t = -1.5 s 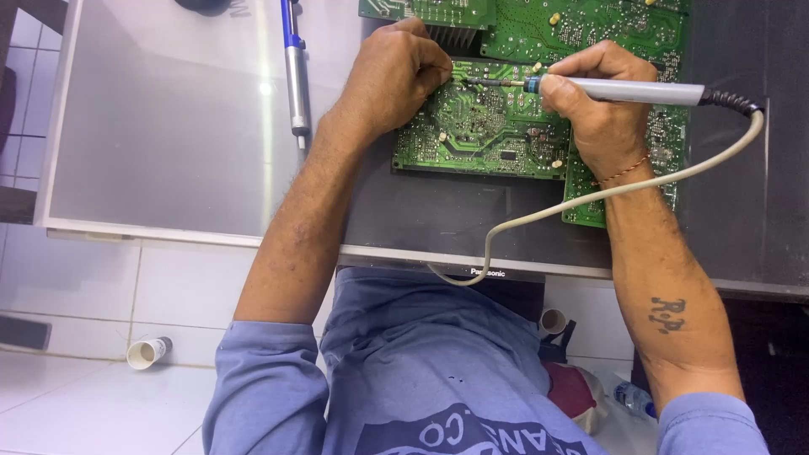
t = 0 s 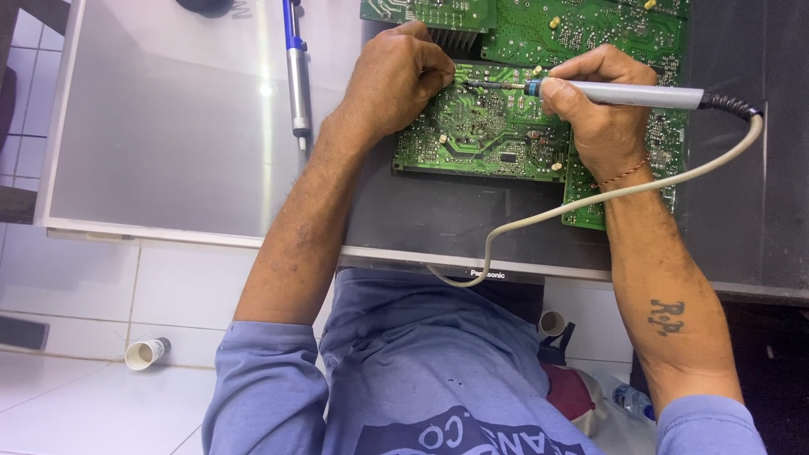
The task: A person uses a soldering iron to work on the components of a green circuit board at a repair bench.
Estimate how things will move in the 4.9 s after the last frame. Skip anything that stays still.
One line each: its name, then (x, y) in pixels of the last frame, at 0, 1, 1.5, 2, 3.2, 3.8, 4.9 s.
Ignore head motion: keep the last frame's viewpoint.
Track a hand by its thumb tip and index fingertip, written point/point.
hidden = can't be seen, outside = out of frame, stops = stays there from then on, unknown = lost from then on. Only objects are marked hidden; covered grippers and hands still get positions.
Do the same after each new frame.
grey soldering iron: (609, 92) (634, 91) (639, 95) (650, 91) (684, 112) (682, 117) (673, 116)
blue and yellow solder wire spool: hidden (381, 117) (379, 108) (363, 158) hidden (391, 122) (391, 122)
left hand: (443, 75)/(450, 79) (426, 18)/(430, 27) (351, 76)/(344, 70) (365, 117)/(366, 76) (486, 87)/(489, 90) (479, 86)/(478, 95) (480, 84)/(477, 94)
right hand: (544, 81)/(550, 81) (576, 74)/(582, 69) (577, 72)/(582, 71) (588, 67)/(592, 67) (627, 90)/(631, 86) (611, 94)/(619, 94) (602, 93)/(610, 94)

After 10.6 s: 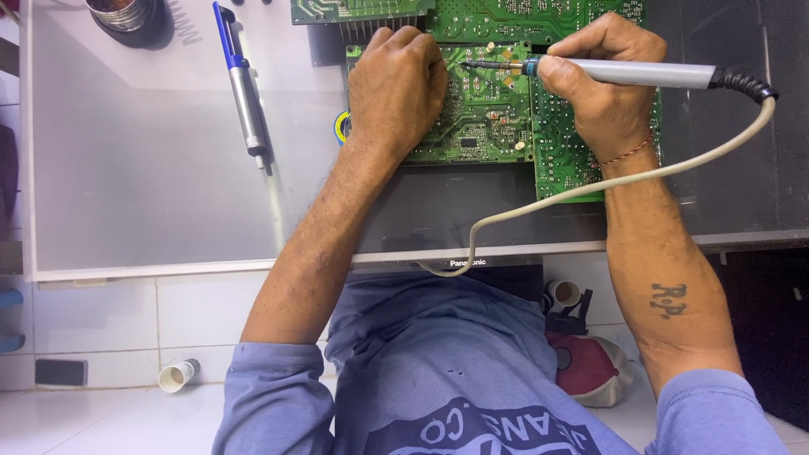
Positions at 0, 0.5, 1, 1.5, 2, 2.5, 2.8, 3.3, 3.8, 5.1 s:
grey soldering iron: (614, 71) (614, 71) (615, 71) (617, 72) (617, 72) (633, 71) (637, 68) (627, 72) stops
left hand: (432, 59)/(428, 71) (434, 60)/(430, 70) (436, 58)/(431, 70) (442, 51)/(435, 63) (439, 53)/(433, 62) (438, 60)/(435, 69) (442, 59)/(432, 62) stops
right hand: (542, 58)/(550, 58) (541, 58)/(550, 56) (543, 59)/(552, 57) (542, 57)/(552, 57) (544, 57)/(553, 57) (558, 56)/(566, 57) (560, 57)/(567, 56) (550, 61)/(555, 61) stops

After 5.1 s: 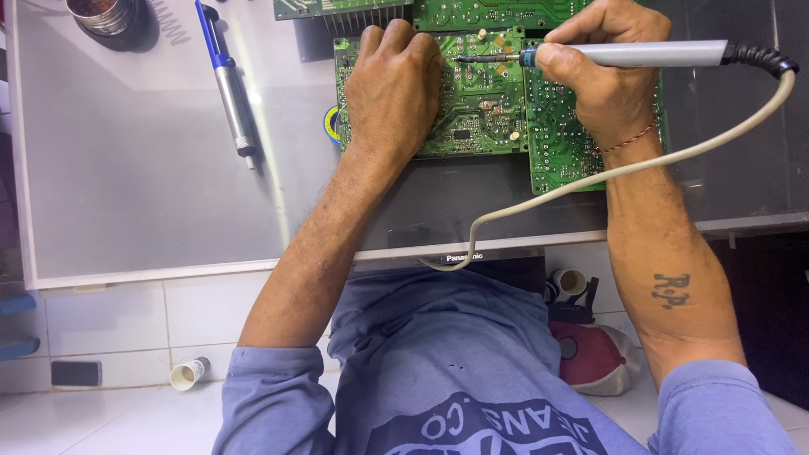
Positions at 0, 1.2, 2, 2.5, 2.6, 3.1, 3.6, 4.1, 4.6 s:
left hand: (436, 51)/(426, 59) (433, 63)/(433, 69) (435, 62)/(433, 70) (438, 63)/(434, 72) stops

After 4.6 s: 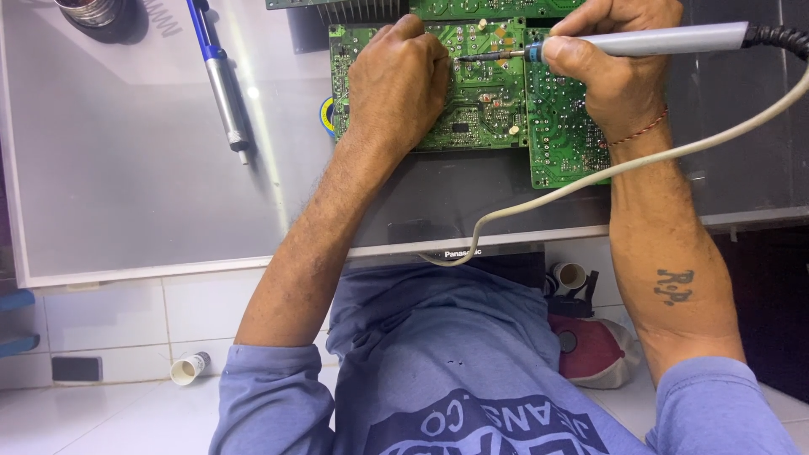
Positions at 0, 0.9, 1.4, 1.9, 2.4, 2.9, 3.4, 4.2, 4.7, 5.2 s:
grey soldering iron: (629, 43) (629, 45) (640, 39) (645, 35) (650, 55) (647, 60) (640, 61) stops
left hand: (442, 54)/(438, 65) (436, 56)/(436, 64) (402, 16)/(411, 10) (428, 50)/(434, 60) (426, 63)/(432, 64) (429, 58)/(428, 63) (431, 61)/(431, 61) (430, 60)/(432, 63) (433, 59)/(428, 68) (433, 64)/(430, 76)
right hand: (548, 41)/(551, 41) (549, 42)/(553, 41) (563, 37)/(564, 28) (577, 32)/(582, 21) (578, 49)/(585, 38) (569, 55)/(576, 50) (561, 55)/(567, 49) stops

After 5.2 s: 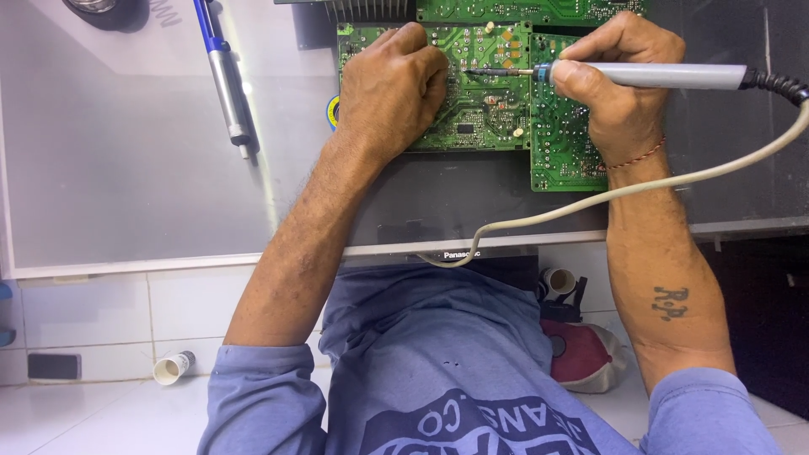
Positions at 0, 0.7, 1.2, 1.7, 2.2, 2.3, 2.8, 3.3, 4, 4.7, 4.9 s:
left hand: (436, 67)/(433, 79) (441, 62)/(433, 76) (439, 65)/(430, 80) (442, 65)/(434, 78) (440, 65)/(434, 78) (438, 65)/(433, 79) (441, 62)/(433, 81) (446, 67)/(440, 72) (412, 58)/(423, 60) (420, 79)/(427, 78) (422, 78)/(432, 81)

